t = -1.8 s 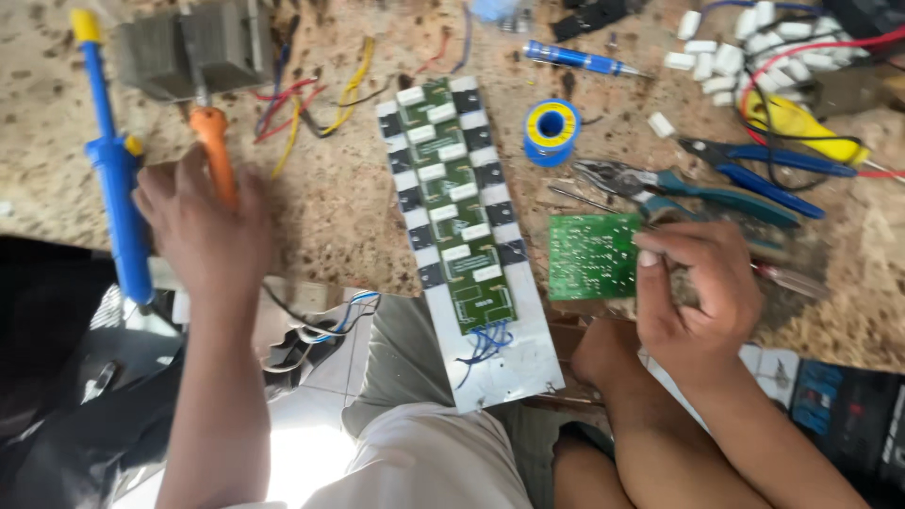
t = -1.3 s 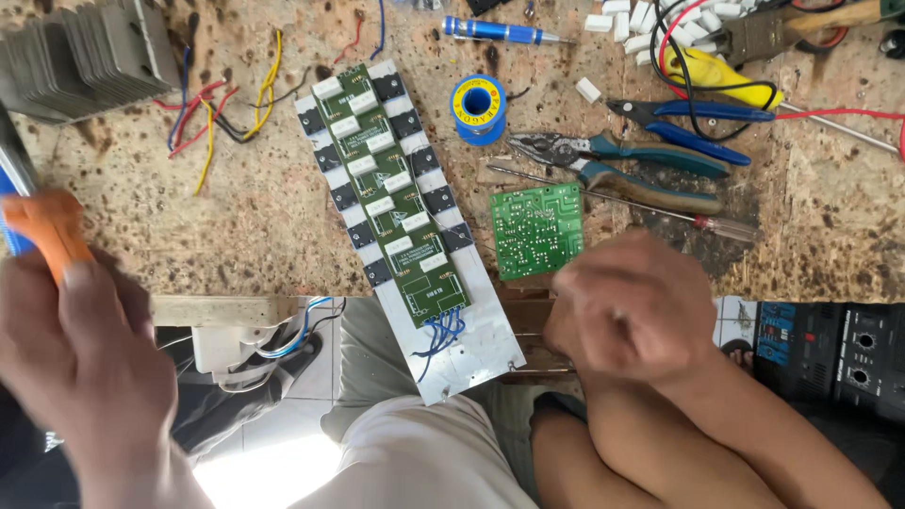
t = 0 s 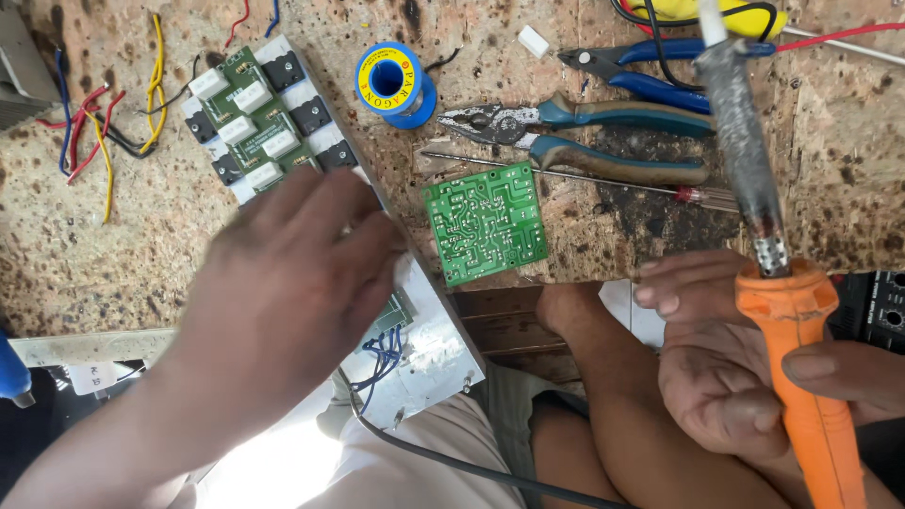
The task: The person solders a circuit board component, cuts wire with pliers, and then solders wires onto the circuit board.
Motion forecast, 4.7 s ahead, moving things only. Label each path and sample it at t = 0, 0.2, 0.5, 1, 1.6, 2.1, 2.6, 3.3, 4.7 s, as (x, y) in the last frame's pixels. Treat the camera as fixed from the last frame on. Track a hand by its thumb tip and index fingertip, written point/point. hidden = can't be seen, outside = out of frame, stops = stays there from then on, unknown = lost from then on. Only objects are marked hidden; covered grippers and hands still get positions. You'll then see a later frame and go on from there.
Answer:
orange-handled soldering iron: (786, 311) (747, 316) (747, 281) (691, 283) (672, 276) (667, 277) (664, 275) (665, 274) (660, 280)
strand of solder wire: (348, 229) (340, 248) (409, 209) (421, 196) (433, 199) (443, 201) (453, 198) stops
left hand: (392, 247)/(373, 258) (306, 241)/(304, 246) (393, 210)/(389, 215) (433, 188)/(427, 186) (437, 185)/(428, 199) (433, 182)/(426, 205) (438, 182)/(427, 203) (429, 186)/(430, 202) (433, 192)/(437, 197)
right hand: (763, 411)/(673, 308) (790, 439)/(700, 399) (793, 327)/(759, 292) (765, 333)/(706, 321) (741, 320)/(692, 316) (739, 323)/(687, 312) (737, 320)/(684, 313) (731, 317)/(681, 312) (725, 325)/(680, 320)

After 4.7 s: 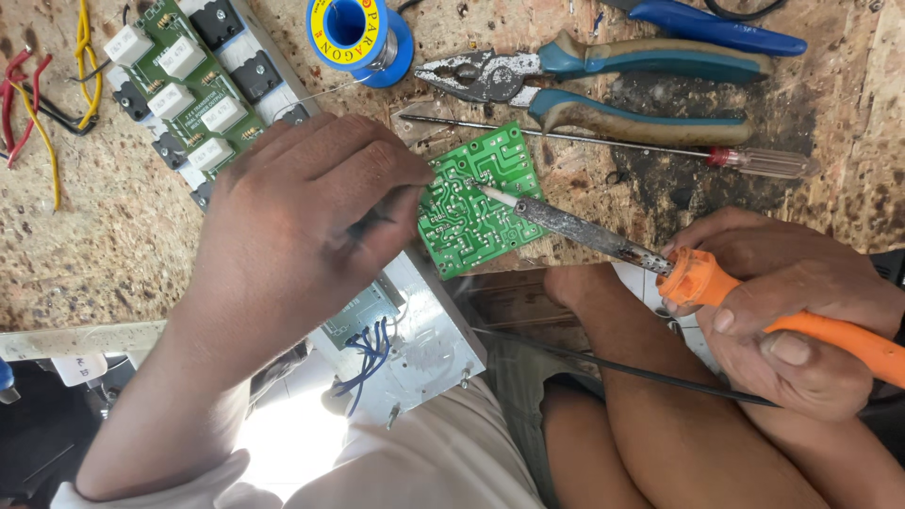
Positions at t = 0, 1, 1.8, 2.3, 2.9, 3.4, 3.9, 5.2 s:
orange-handled soldering iron: (694, 280) (687, 291) (683, 292) (680, 296) (662, 314) (657, 321) (660, 322) (630, 342)
strand of solder wire: (444, 180) (455, 172) (458, 174) (458, 172) (457, 168) (466, 170) (470, 173) (472, 175)
left hand: (412, 173)/(417, 179) (425, 160)/(427, 164) (423, 158)/(432, 162) (429, 157)/(433, 159) (435, 160)/(435, 160) (436, 163)/(439, 161) (437, 160)/(444, 160) (439, 155)/(436, 177)
right hand: (773, 333)/(714, 321) (753, 360)/(700, 343) (744, 368)/(697, 344) (735, 362)/(692, 339) (704, 381)/(663, 362) (693, 390)/(652, 368) (707, 384)/(661, 368) (671, 415)/(632, 383)

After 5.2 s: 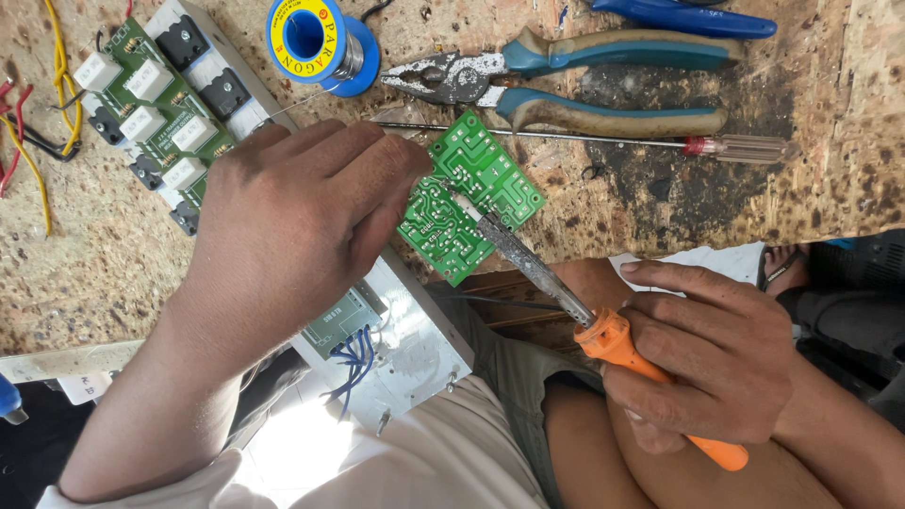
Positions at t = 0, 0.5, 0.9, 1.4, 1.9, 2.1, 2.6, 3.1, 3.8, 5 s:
orange-handled soldering iron: (605, 336) (618, 328) (651, 322) (635, 315) (638, 321) (652, 319) (638, 311) (643, 314) (634, 315) (617, 332)
left hand: (401, 159)/(400, 180) (410, 161)/(400, 175) (403, 159)/(393, 181) (407, 157)/(394, 181) (412, 159)/(398, 175) (405, 155)/(394, 183) (410, 155)/(396, 180) (402, 155)/(396, 180) (423, 163)/(405, 182) (430, 168)/(404, 190)
right hand: (645, 410)/(611, 378) (665, 394)/(626, 372) (712, 385)/(658, 364) (696, 376)/(645, 360) (692, 389)/(650, 367) (711, 380)/(664, 365) (694, 369)/(647, 359) (706, 376)/(655, 361) (696, 382)/(638, 360) (646, 381)/(620, 373)

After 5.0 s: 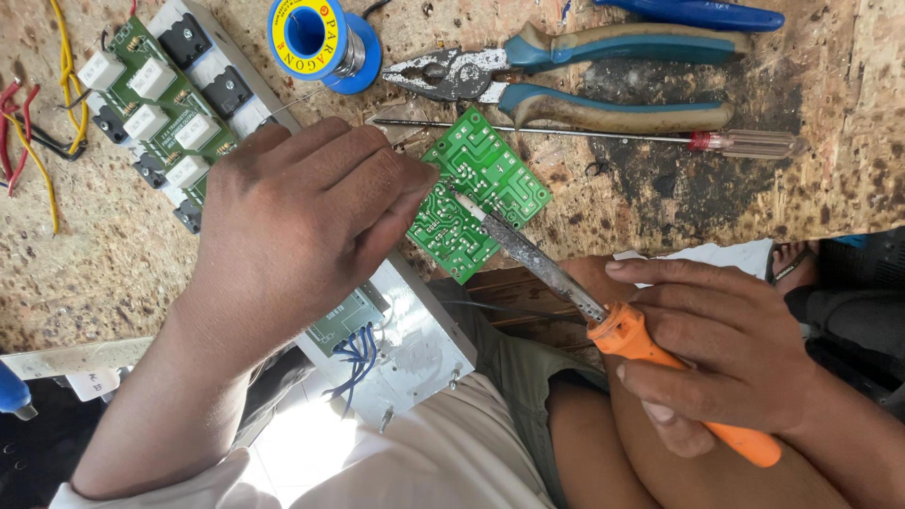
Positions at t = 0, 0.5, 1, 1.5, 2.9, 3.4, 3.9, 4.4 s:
small green circuit board: (472, 195) (472, 195) (472, 195) (472, 195) outside outside outside outside
orange-handled soldering iron: (619, 331) (605, 342) (652, 362) (683, 331) (640, 311) outside outside outside
strand of solder wire: (443, 180) (438, 178) (430, 181) (295, 98) hidden hidden hidden hidden
left hand: (430, 166)/(405, 188) (399, 163)/(387, 195) (378, 177)/(380, 201) (479, 268)/(411, 114) unknown
right hand: (649, 380)/(623, 372) (644, 413)/(612, 382) (656, 421)/(651, 404) (714, 413)/(672, 375) (610, 413)/(625, 389) outside (59, 294)/outside unknown

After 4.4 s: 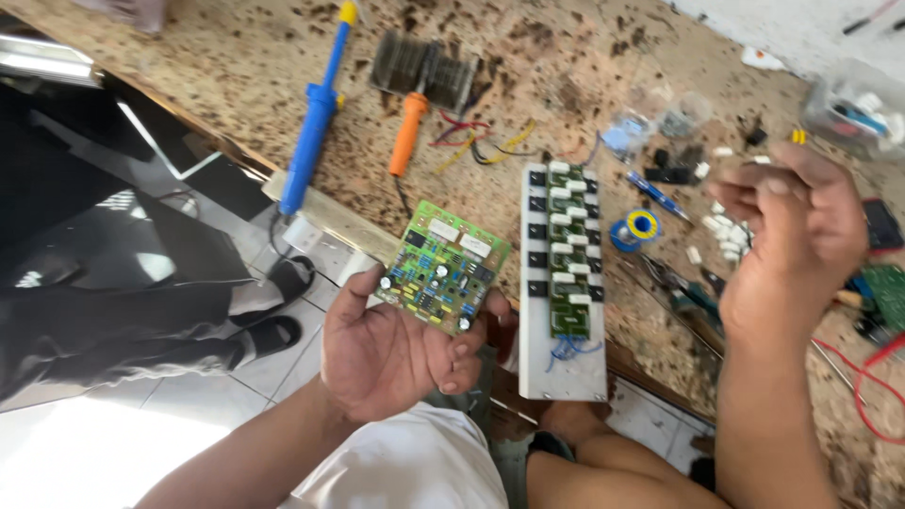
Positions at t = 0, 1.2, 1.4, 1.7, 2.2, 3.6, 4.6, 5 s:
small green circuit board: (443, 267) (718, 342) (742, 350) (749, 334) (802, 338) (773, 374) (739, 370) (737, 370)
blue-handled flush cutters: (714, 283) (732, 281) (737, 277) (863, 341) outside (713, 383) (782, 381) (793, 389)
left hand: (378, 269)/(485, 276) (678, 401)/(697, 286) (710, 400)/(714, 289) (743, 346)/(700, 268) (794, 342)/(763, 313) (766, 394)/(769, 347) (727, 415)/(790, 292) (714, 410)/(787, 293)
right hand: (765, 185)/(777, 152) (730, 299)/(748, 288) (744, 288)/(748, 287) outside outside (708, 384)/(719, 352) (745, 393)/(747, 365) (749, 396)/(752, 371)

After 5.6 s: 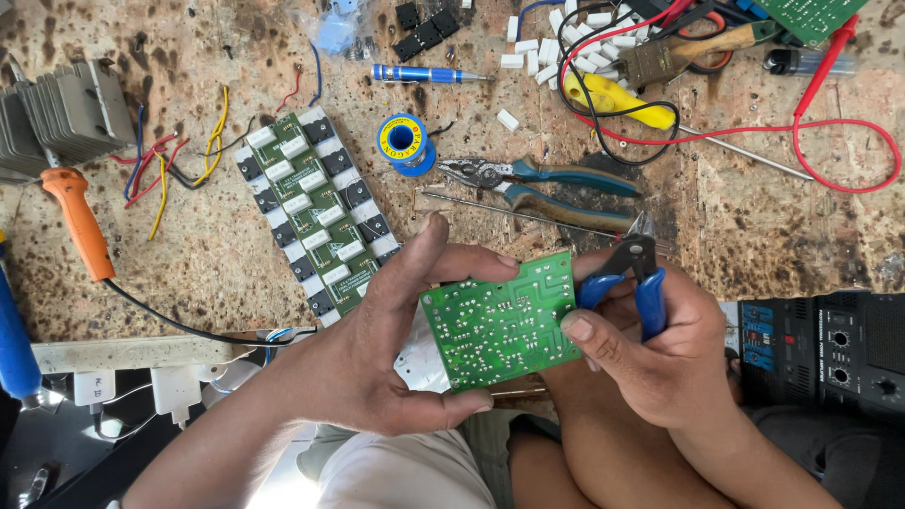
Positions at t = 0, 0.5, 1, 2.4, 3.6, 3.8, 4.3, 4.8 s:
small green circuit board: (502, 321) (498, 321) (482, 316) (132, 495) (487, 487) (367, 424) (420, 359) (443, 341)
blue-handled flush cutters: (633, 269) (631, 268) (626, 272) hidden (536, 217) stops
aluminium heatsink with long amplifier board: (346, 254) (346, 254) (346, 254) (346, 254) (350, 266) (338, 249) (323, 264) (343, 247)
left hand: (484, 399)/(426, 224) (479, 396)/(426, 222) (460, 398)/(426, 214) outside (395, 433)/(318, 372) (372, 417)/(307, 367) (313, 442)/(272, 390) (310, 373)/(324, 347)
right hand: (572, 319)/(577, 271) (566, 323)/(572, 274) (581, 318)/(572, 270) outside/(120, 377) (491, 483)/(469, 360) (370, 423)/(348, 343) (427, 349)/(410, 291) (449, 324)/(430, 277)

